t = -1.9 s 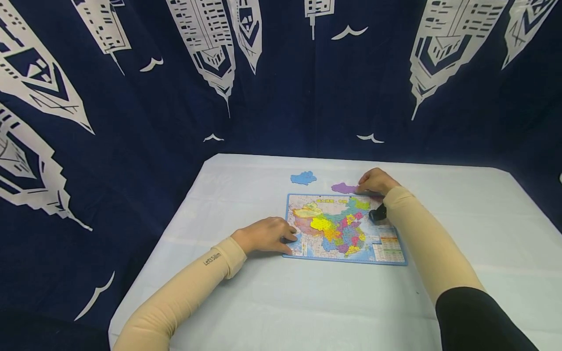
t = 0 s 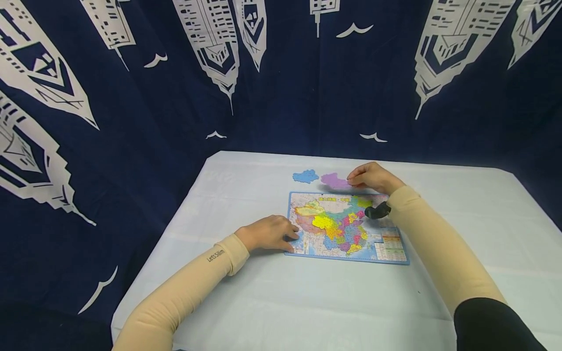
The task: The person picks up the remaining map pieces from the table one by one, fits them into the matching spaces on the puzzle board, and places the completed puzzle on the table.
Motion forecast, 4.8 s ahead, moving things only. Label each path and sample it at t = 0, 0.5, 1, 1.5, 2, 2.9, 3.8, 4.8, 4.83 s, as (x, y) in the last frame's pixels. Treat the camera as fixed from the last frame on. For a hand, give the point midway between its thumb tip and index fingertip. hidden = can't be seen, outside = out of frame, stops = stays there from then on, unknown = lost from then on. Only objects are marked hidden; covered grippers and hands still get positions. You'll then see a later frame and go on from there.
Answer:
purple map puzzle piece: (336, 182) (324, 192) (318, 203) (313, 209) (310, 217) (311, 225) stops
right hand: (353, 182) (343, 193) (338, 204) (333, 211) (331, 219) (331, 228) stops

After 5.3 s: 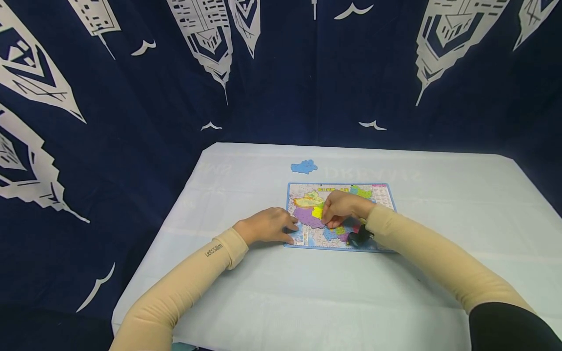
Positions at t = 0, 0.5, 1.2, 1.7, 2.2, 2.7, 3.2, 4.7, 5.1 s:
right hand: (328, 223) (329, 222) (330, 223) (330, 223) (330, 223) (331, 223) (331, 222) (331, 219) (331, 205)

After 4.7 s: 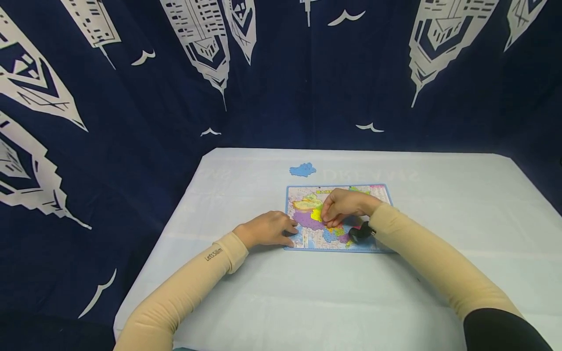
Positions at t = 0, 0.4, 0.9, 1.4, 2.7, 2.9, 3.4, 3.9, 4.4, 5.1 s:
right hand: (329, 220) (329, 207) (336, 184) (336, 176) (322, 173) (321, 172) (320, 170) (322, 169) (320, 170) (314, 170)

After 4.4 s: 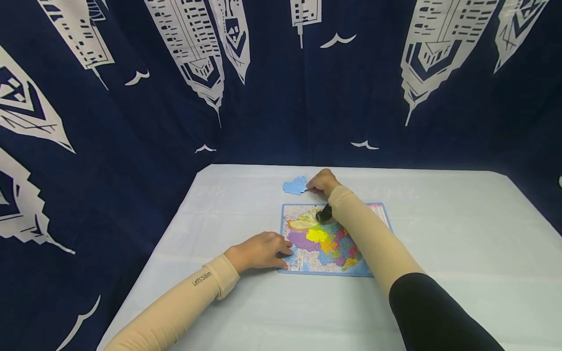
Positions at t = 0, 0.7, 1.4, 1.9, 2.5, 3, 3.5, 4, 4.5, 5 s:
blue map puzzle piece: (296, 186) (292, 187) (288, 188) (288, 186) (290, 188) (296, 190) (299, 199) (299, 207) (300, 213) (301, 217)
right hand: (315, 186) (309, 186) (306, 186) (307, 183) (311, 184) (318, 188) (320, 197) (321, 204) (322, 210) (322, 215)

